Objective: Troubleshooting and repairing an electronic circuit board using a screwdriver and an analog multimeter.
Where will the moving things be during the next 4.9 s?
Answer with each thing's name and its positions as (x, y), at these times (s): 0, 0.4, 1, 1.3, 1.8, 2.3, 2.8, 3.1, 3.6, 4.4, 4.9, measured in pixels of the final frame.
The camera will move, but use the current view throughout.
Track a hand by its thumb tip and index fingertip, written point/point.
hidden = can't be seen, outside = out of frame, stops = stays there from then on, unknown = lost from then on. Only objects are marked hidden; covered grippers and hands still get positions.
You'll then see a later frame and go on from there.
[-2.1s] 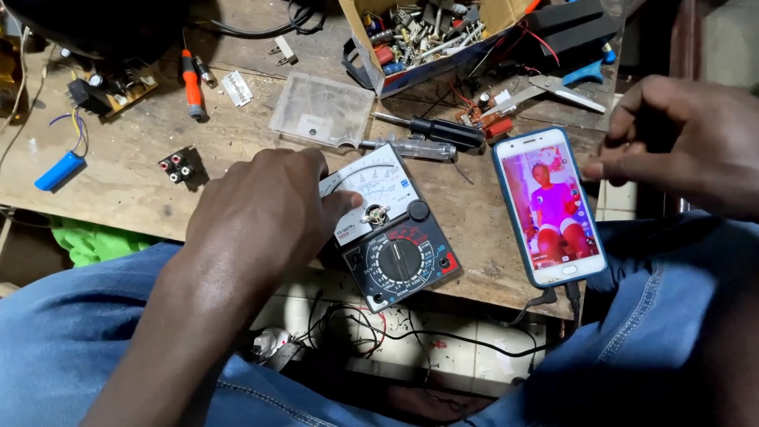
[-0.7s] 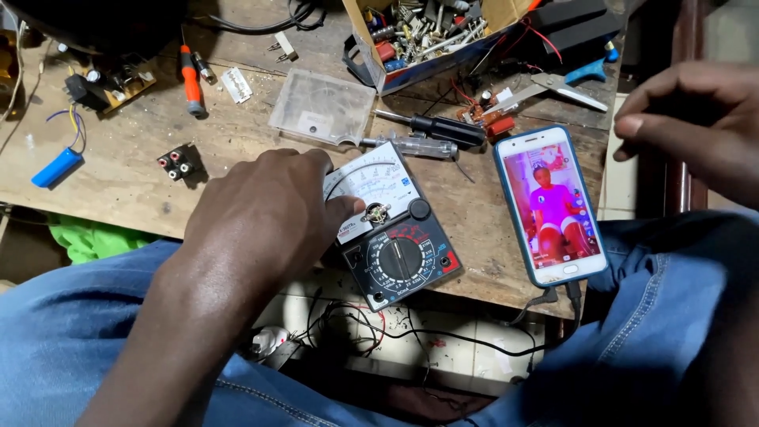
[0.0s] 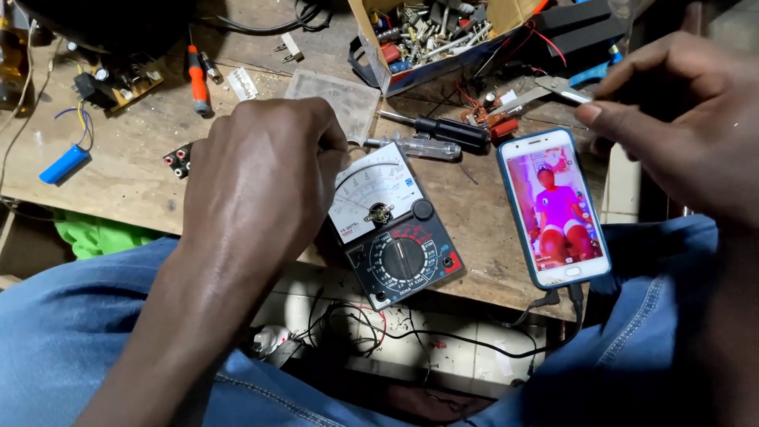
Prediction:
analog multimeter: (388, 224) (388, 224) (371, 231) stops
black-handled screwdriver: (444, 129) (444, 129) (444, 129) (444, 129) (444, 129) (444, 129) (439, 135) (456, 125) (493, 132) (481, 141) (482, 146)
clear tester screwdriver: (417, 147) (417, 147) (417, 147) (417, 147) (401, 158) (429, 158) (366, 188) stops
left hand: (327, 153)/(328, 149) (288, 149)/(272, 150) (299, 217)/(287, 212) (308, 224)/(298, 216) (296, 214)/(290, 224) (319, 224)/(300, 222) (329, 222)/(309, 222) (338, 228)/(290, 185) (363, 241)/(300, 185) stops
right hand: (592, 110)/(607, 89) (407, 249)/(418, 202) (406, 250)/(406, 212) (444, 187)/(439, 181) (422, 180)/(416, 155) (470, 167)/(473, 154) (449, 157)/(448, 141) (454, 144)/(453, 127) (469, 154)/(497, 109) (449, 161)/(465, 110) (445, 170)/(462, 117)

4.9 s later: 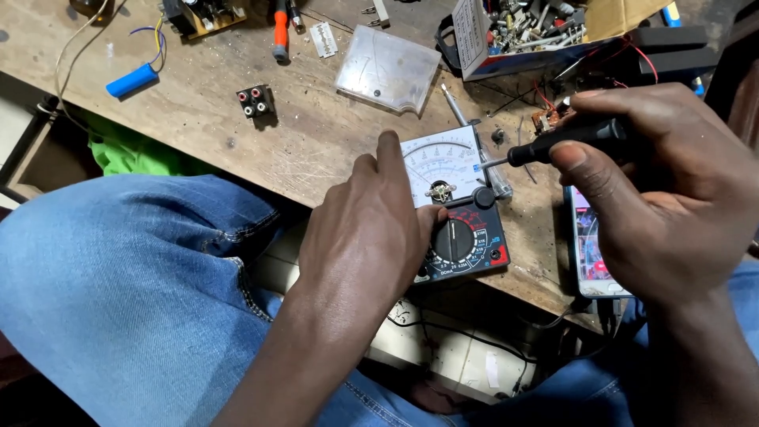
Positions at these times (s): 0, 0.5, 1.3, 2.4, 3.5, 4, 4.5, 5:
black-handled screwdriver: (563, 142) (530, 160) (516, 170) (482, 163) stops
left hand: (432, 211)/(385, 148) (440, 206)/(393, 147) (439, 205)/(394, 140) (432, 205)/(393, 149) (419, 193)/(399, 154) (419, 194)/(400, 148) (430, 197)/(396, 142) (430, 194)/(397, 144)
right hand: (551, 149)/(583, 100) (512, 170)/(543, 112) (505, 170)/(533, 119) (502, 171)/(474, 77) (473, 166)/(448, 111) (507, 180)/(491, 130) (480, 190)/(477, 138) (508, 170)/(491, 118)

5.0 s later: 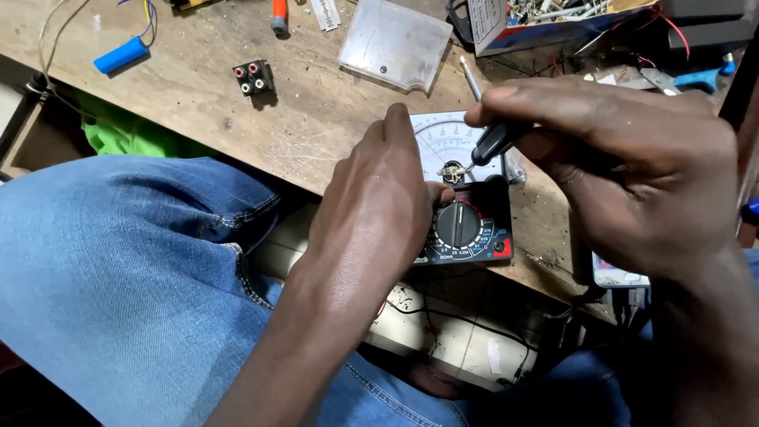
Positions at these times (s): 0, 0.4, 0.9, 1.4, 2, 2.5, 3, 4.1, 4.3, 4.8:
black-handled screwdriver: (496, 140) (500, 135) (505, 132) (506, 140) (516, 135) (512, 137) (509, 144) (521, 132) (517, 135) (630, 86)
left hand: (434, 179)/(401, 128) (438, 181)/(400, 128) (434, 174)/(400, 128) (438, 186)/(399, 102) (426, 148)/(422, 98) (444, 163)/(473, 159) (462, 163)/(469, 163) (458, 165)/(459, 152) (455, 170)/(458, 153) (447, 163)/(455, 148)
right hand: (516, 152)/(499, 97) (513, 139)/(524, 91) (545, 138)/(528, 92) (494, 170)/(523, 111) (550, 141)/(538, 91) (531, 158)/(525, 107) (502, 157)/(527, 117) (550, 135)/(559, 101) (514, 136)/(556, 109) (694, 85)/(680, 40)

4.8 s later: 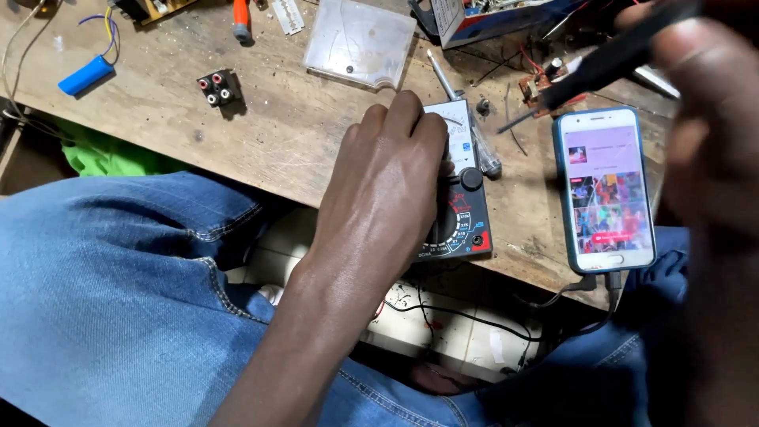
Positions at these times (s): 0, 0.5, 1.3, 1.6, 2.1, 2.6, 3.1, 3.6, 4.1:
black-handled screwdriver: (599, 66) (635, 89) (677, 115) (680, 109) (703, 91) (687, 84) (734, 65) (590, 114) (509, 151)
left hand: (420, 158)/(427, 143) (424, 129)/(429, 131) (399, 128)/(409, 111) (354, 109)/(361, 100) (332, 114)/(339, 104) (344, 103)/(352, 92) (381, 169)/(359, 135) (412, 202)/(390, 169) (401, 213)/(377, 159)

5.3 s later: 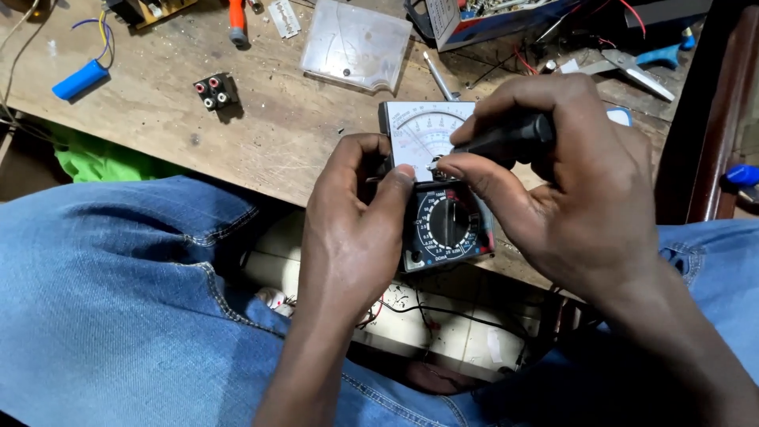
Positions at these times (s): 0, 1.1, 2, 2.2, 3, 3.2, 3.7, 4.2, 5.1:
analog multimeter: (439, 186) (424, 195) (427, 194) (435, 190) (430, 192) (430, 194) (420, 196) (408, 197) (420, 195)
black-handled screwdriver: (504, 142) (460, 162) (454, 142) (453, 149) (451, 157) (456, 157) hidden hidden (466, 145)
left hand: (400, 179)/(400, 154) (385, 183)/(395, 159) (407, 179)/(398, 163) (415, 176)/(397, 163) (411, 176)/(392, 162) (416, 175)/(393, 164) (392, 198)/(395, 164) (399, 175)/(397, 160) (412, 174)/(395, 162)
right hand: (449, 162)/(492, 102) (424, 179)/(460, 134) (434, 165)/(441, 104) (469, 166)/(439, 121) (460, 173)/(429, 127) (431, 176)/(428, 136) (415, 184)/(420, 147) (411, 182)/(414, 151) (439, 152)/(452, 114)

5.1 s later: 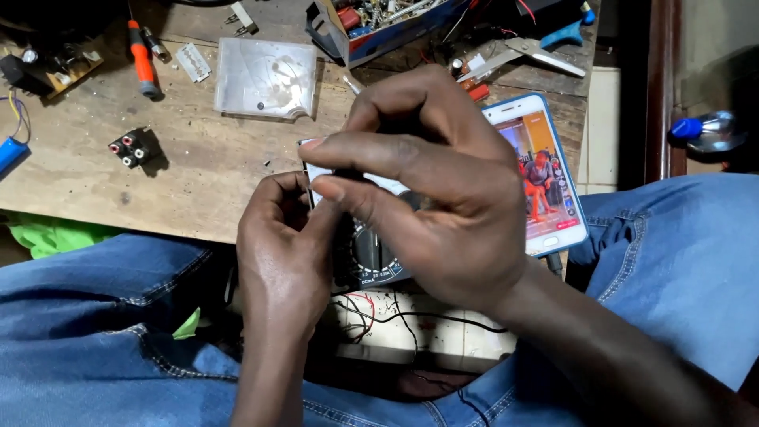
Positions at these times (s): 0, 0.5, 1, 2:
black-handled screwdriver: (344, 176) (347, 144) (343, 152) (388, 125)
left hand: (338, 198)/(323, 187) (338, 197)/(322, 186) (340, 197)/(319, 185) (319, 199)/(293, 178)
right hand: (324, 185)/(316, 150) (346, 180)/(328, 123) (361, 174)/(339, 118) (392, 118)/(417, 63)

